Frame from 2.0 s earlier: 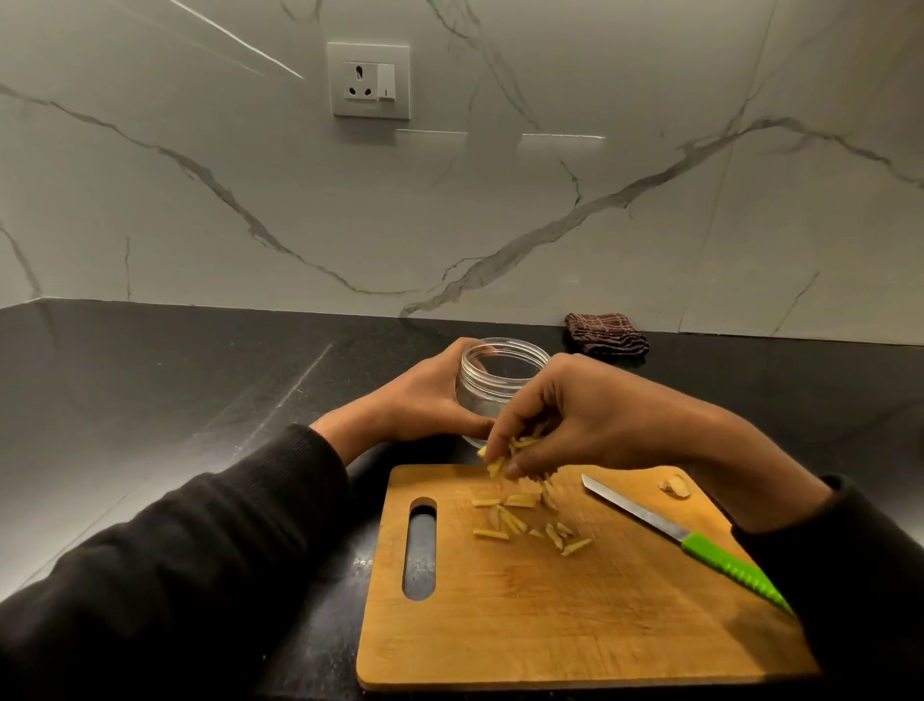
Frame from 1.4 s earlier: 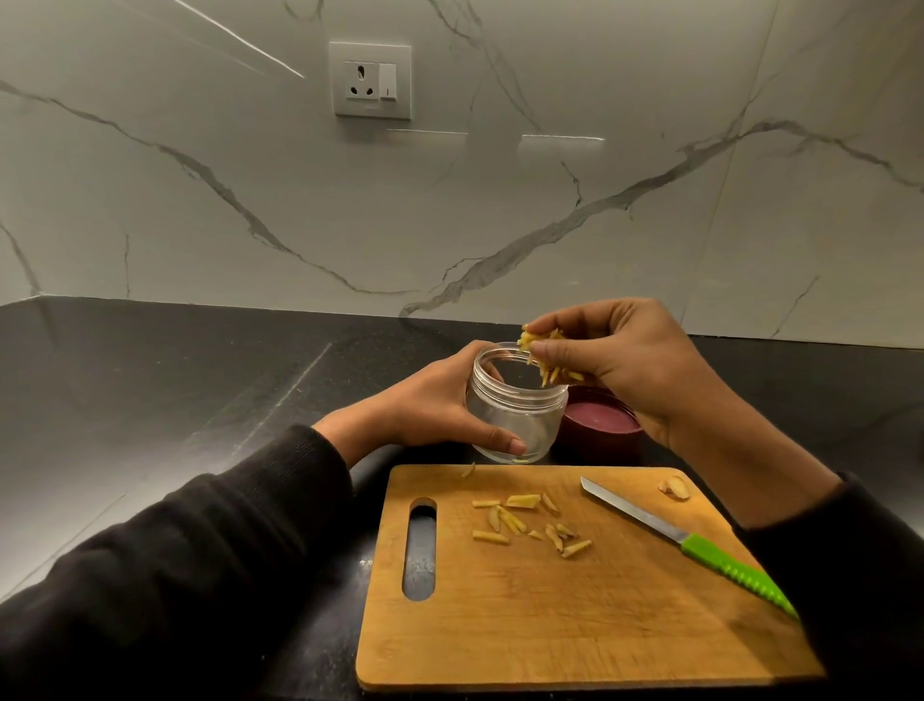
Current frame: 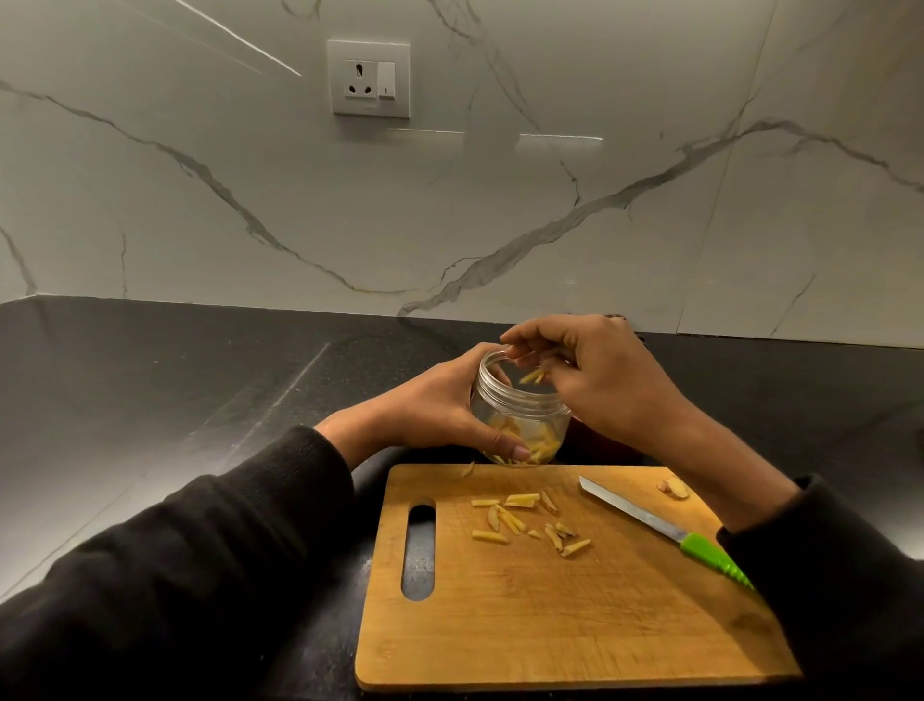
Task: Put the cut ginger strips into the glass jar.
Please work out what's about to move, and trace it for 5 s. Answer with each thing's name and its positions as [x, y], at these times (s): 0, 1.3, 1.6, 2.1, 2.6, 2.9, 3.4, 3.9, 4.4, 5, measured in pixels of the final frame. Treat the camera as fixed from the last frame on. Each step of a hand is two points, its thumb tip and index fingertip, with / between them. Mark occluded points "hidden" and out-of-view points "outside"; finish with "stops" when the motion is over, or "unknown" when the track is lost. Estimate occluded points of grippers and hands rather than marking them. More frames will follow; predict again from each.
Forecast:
clear glass jar: [521, 411] [500, 387] [501, 387] [502, 391] [501, 389] [500, 389] [503, 399] stops
bunch of ginger strips: [525, 438] [494, 410] [495, 414] [502, 417] [496, 415] [495, 415] [509, 428] [518, 428] [519, 429] [510, 422]
bunch of ginger strips: [510, 512] [510, 512] [510, 512] [504, 517] [505, 526] [505, 526] [521, 368] [522, 367] hidden hidden
left hand: [517, 446]/[520, 354] [500, 434]/[492, 352] [505, 432]/[494, 350] [504, 431]/[494, 350] [508, 432]/[496, 351] [508, 431]/[495, 350] [505, 438]/[502, 349] [516, 438]/[513, 345] [513, 438]/[511, 345] [513, 436]/[502, 350]
right hand: [542, 357]/[507, 330] [501, 467]/[447, 461] [510, 486]/[479, 493] [517, 573]/[461, 515] [512, 536]/[489, 517] [505, 529]/[479, 519] [520, 385]/[508, 368] [528, 363]/[514, 344] [531, 353]/[514, 339] [588, 562]/[521, 514]

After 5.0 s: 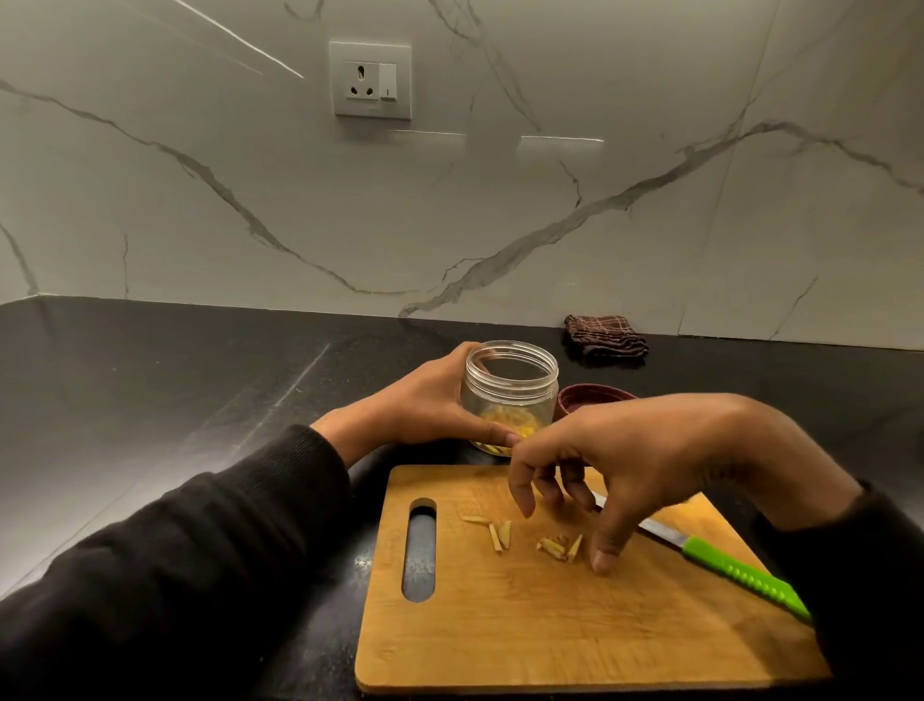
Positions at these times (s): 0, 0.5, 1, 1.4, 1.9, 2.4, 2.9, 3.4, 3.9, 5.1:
bunch of ginger strips: [511, 423] [498, 416] [501, 416] [506, 419] [504, 419] [500, 414] [511, 424] [509, 422] [491, 417] [509, 422]
small bunch of ginger strips: [559, 548] [510, 519] [517, 529] [530, 532] [533, 538] [518, 527] [540, 533] [544, 543] [534, 448] hidden
right hand: [589, 564]/[522, 516] [506, 519]/[479, 497] [503, 528]/[484, 513] [539, 528]/[503, 520] [529, 529]/[507, 523] [502, 514]/[479, 502] [538, 551]/[509, 533] [539, 538]/[514, 537] [530, 458]/[507, 454] [536, 551]/[515, 510]

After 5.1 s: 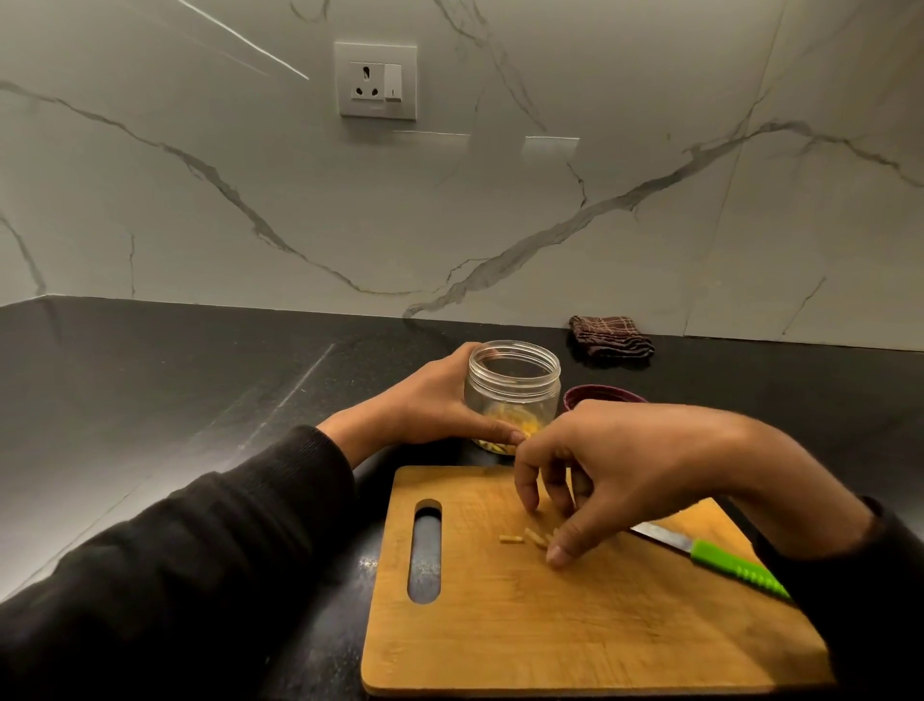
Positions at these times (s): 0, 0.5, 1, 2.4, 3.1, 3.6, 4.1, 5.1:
maroon jar lid: [603, 396] [603, 396] [603, 396] [603, 396] [603, 396] [603, 396] [600, 413] [544, 341]
few ginger strips: [534, 539] [530, 553] [528, 489] hidden hidden hidden hidden hidden
left hand: [514, 436]/[502, 350] [517, 435]/[504, 350] [513, 436]/[506, 352] [515, 437]/[507, 348] [515, 437]/[509, 349] [515, 434]/[507, 348] [517, 434]/[504, 350] [518, 418]/[514, 330]
right hand: [543, 553]/[521, 511] [522, 535]/[506, 532] [531, 488]/[515, 482] [517, 485]/[526, 485] [515, 387]/[514, 381] [590, 325]/[586, 310] [571, 431]/[584, 354] [529, 386]/[550, 306]

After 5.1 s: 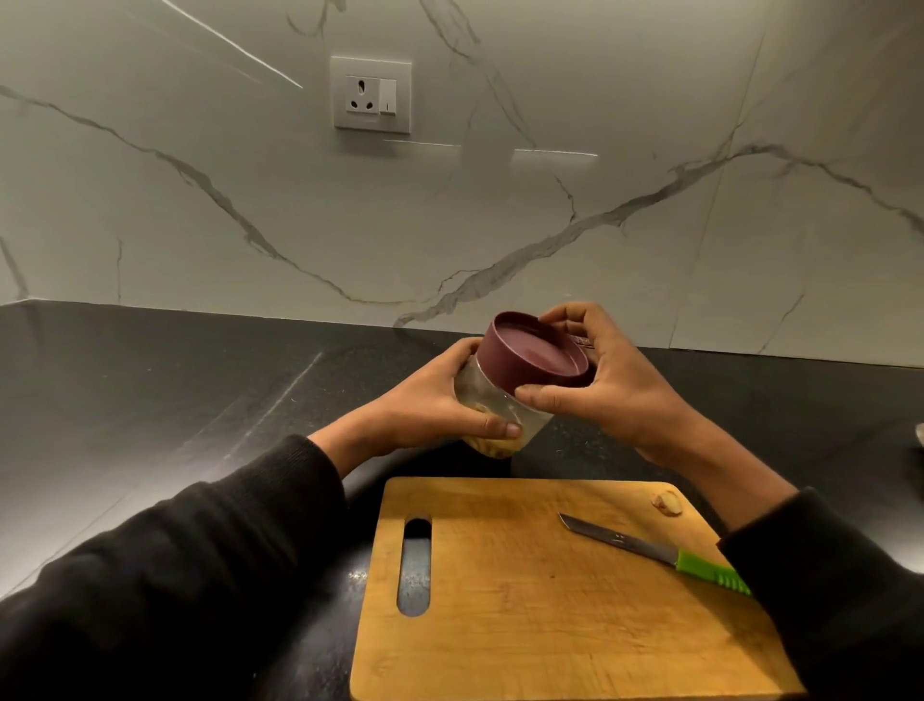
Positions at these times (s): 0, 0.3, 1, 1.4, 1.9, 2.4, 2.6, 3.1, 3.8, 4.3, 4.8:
clear glass jar: [505, 406] [502, 404] [509, 366] [488, 370] [493, 377] [491, 371] [488, 371] [486, 369] [493, 385] [501, 382] [509, 398]
maroon jar lid: [534, 356] [540, 348] [574, 343] [560, 347] [559, 364] [548, 365] [547, 365] [541, 360] [552, 365] [556, 358] [520, 349]
bunch of ginger strips: [494, 444] [487, 436] [484, 392] [464, 395] [467, 400] [469, 398] [469, 398] [468, 398] [479, 413] [486, 412] [525, 413]
left hand: [508, 429]/[504, 343] [509, 416]/[514, 347] [514, 360]/[495, 326] [471, 321]/[522, 369] [494, 337]/[513, 357] [493, 348]/[499, 342] [491, 348]/[496, 342] [489, 345]/[490, 341] [486, 342]/[520, 377] [500, 343]/[512, 350] [512, 410]/[500, 365]
right hand: [519, 399]/[540, 320] [543, 398]/[539, 291] [538, 344]/[574, 294] [521, 406]/[545, 293] [525, 368]/[542, 324] [541, 341]/[542, 319] [563, 319]/[553, 304] [541, 366]/[558, 276] [527, 385]/[538, 305] [532, 367]/[552, 287] [528, 384]/[547, 336]

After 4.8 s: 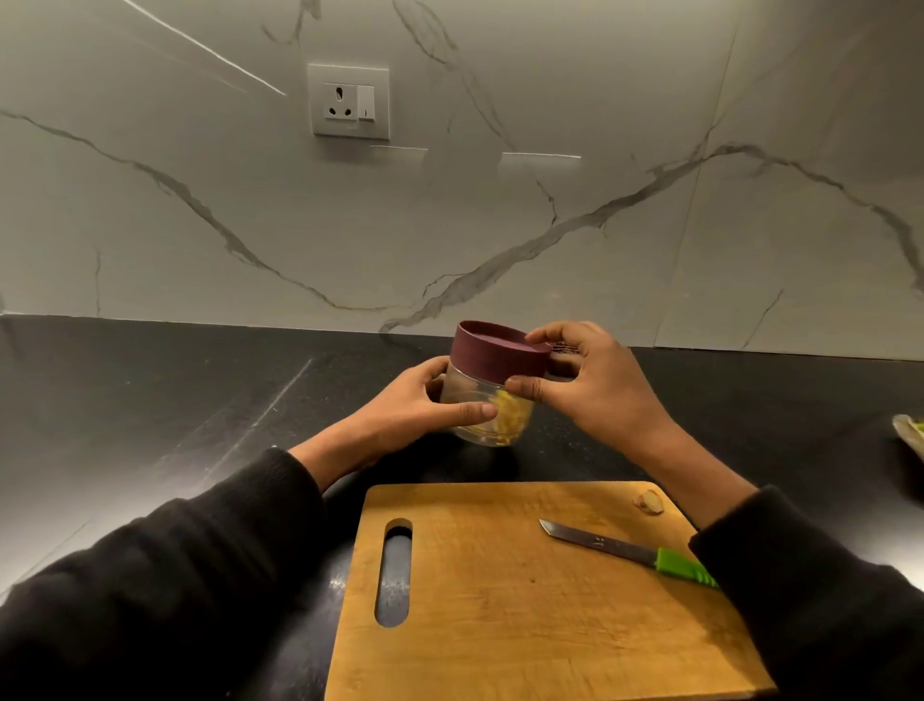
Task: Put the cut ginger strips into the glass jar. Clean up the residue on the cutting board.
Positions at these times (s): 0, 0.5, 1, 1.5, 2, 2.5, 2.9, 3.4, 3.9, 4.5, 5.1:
wooden cutting board: [544, 593] [544, 593] [544, 593] [544, 593] [544, 593] [544, 593] [545, 588] [553, 620] [679, 691] outside outside
green-handled knife: [657, 559] [657, 559] [657, 559] [657, 559] [657, 559] [657, 559] [657, 559] [667, 576] [799, 634] outside outside
ginger end scrap: [650, 502] [650, 502] [650, 502] [650, 502] [650, 502] [650, 502] [650, 502] [669, 518] [782, 554] outside outside
left hand: [494, 414]/[482, 369] [484, 427]/[463, 368] [474, 420]/[457, 358] [469, 364]/[420, 318] [505, 427]/[487, 387] [489, 504]/[434, 433] [432, 551]/[393, 525] [371, 592]/[355, 495] [485, 618]/[420, 538] outside outside
right hand: [507, 387]/[527, 339] [507, 398]/[532, 336] [504, 429]/[508, 368] [534, 409]/[534, 350] [565, 430]/[558, 365] [675, 539]/[675, 453] [697, 600]/[706, 586] [719, 616]/[727, 633] [905, 694]/outside unknown

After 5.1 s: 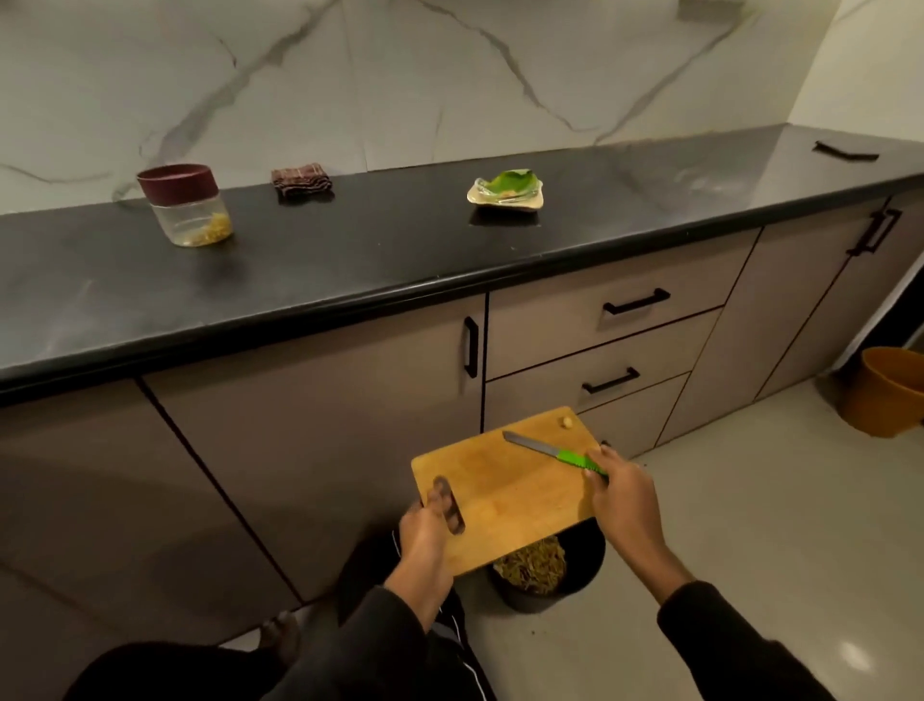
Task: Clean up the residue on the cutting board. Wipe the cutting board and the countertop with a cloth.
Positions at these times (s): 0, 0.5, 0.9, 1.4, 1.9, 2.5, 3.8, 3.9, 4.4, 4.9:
wooden cutting board: [511, 487] [512, 530] [504, 526] [494, 540] [490, 541] [493, 537] [508, 523] [514, 520] [525, 431] [446, 322]
green-handled knife: [560, 454] [553, 499] [510, 544] [567, 524] [582, 577] [538, 540] [542, 508] [549, 501] [572, 408] [509, 292]
ginger end scrap: [566, 422] [561, 475] [537, 481] hidden hidden hidden hidden hidden hidden hidden
left hand: [439, 487]/[451, 492] [455, 520]/[465, 522] [452, 522]/[460, 522] [450, 530]/[456, 530] [450, 531]/[454, 532] [452, 527]/[455, 530] [461, 517]/[464, 517] [460, 512]/[467, 510] [452, 419]/[469, 423] [358, 314]/[374, 308]
right hand: [591, 474]/[591, 452] [578, 567]/[582, 537] [538, 567]/[532, 553] [585, 547]/[581, 554] [597, 600]/[602, 595] [550, 568]/[555, 566] [558, 528]/[556, 532] [565, 521]/[566, 526] [587, 428]/[593, 437] [525, 310]/[530, 321]

